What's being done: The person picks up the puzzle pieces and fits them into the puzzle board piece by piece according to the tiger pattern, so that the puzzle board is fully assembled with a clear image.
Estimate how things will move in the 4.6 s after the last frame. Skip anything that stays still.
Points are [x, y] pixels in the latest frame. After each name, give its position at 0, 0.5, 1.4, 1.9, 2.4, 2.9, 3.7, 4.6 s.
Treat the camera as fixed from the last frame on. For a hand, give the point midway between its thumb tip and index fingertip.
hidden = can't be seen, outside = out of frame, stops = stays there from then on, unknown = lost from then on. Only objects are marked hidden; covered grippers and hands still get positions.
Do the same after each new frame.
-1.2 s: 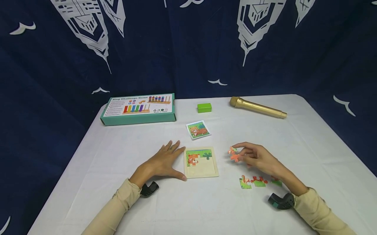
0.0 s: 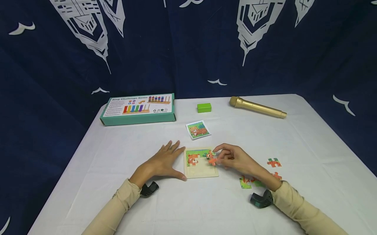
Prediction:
orange tiger face puzzle piece: [212, 159] [205, 159] [200, 161] stops
right hand: [219, 158] [213, 158] [207, 161] [207, 162] [208, 163] [207, 164] [206, 163] [252, 151]

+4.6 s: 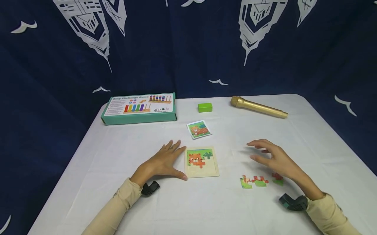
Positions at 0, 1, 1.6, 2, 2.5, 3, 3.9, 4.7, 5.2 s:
orange and teal tiger back puzzle piece: [275, 163] [275, 163] [275, 163] [275, 163] [274, 162] [276, 160] [266, 154] [241, 146] [222, 150]
right hand: [253, 151] [281, 161] [281, 163] [281, 163] [282, 163] [284, 160] [273, 154] [250, 147] [231, 151]

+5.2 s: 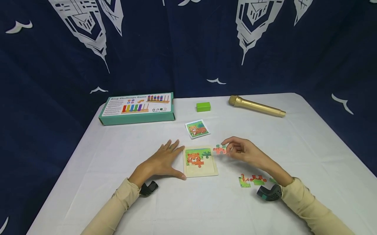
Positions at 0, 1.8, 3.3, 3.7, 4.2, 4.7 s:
orange and teal tiger back puzzle piece: [220, 149] [207, 160] stops
right hand: [230, 150] [215, 160] [214, 162] [215, 161] [213, 164] [213, 164]

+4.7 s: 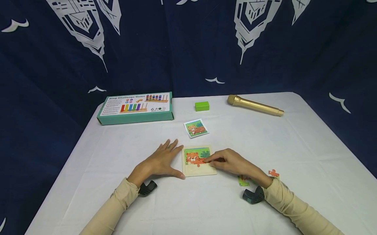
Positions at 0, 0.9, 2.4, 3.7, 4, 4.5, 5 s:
green corner puzzle piece with tiger paw: [243, 181] [243, 181] [243, 181] [242, 180] [242, 180] [243, 179] [238, 175]
right hand: [212, 163] [217, 165] [246, 176] [247, 179] [247, 179] [246, 176] [241, 171]

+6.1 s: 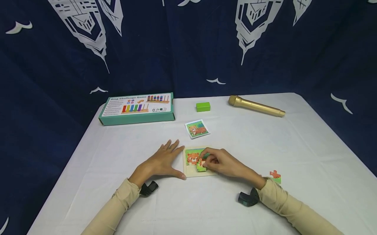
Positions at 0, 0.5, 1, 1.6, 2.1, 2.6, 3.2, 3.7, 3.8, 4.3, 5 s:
green corner puzzle piece with tiger paw: [201, 166] [194, 167] [191, 167] stops
right hand: [206, 163] [199, 163] [196, 163] [193, 164] [194, 164] [195, 164] [196, 164] [196, 165] [195, 166] [195, 169] [196, 171]

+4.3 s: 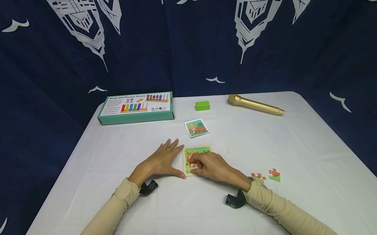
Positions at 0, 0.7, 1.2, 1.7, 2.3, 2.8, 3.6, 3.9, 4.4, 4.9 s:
orange and green edge puzzle piece: [259, 178] [259, 178] [259, 178] [259, 178] [259, 178] [259, 178] [257, 178] [257, 178] [252, 169] [250, 168]
right hand: [195, 168] [196, 170] [197, 170] [215, 163] [250, 157] [260, 167] [262, 176] [263, 178] [259, 170] [258, 167]

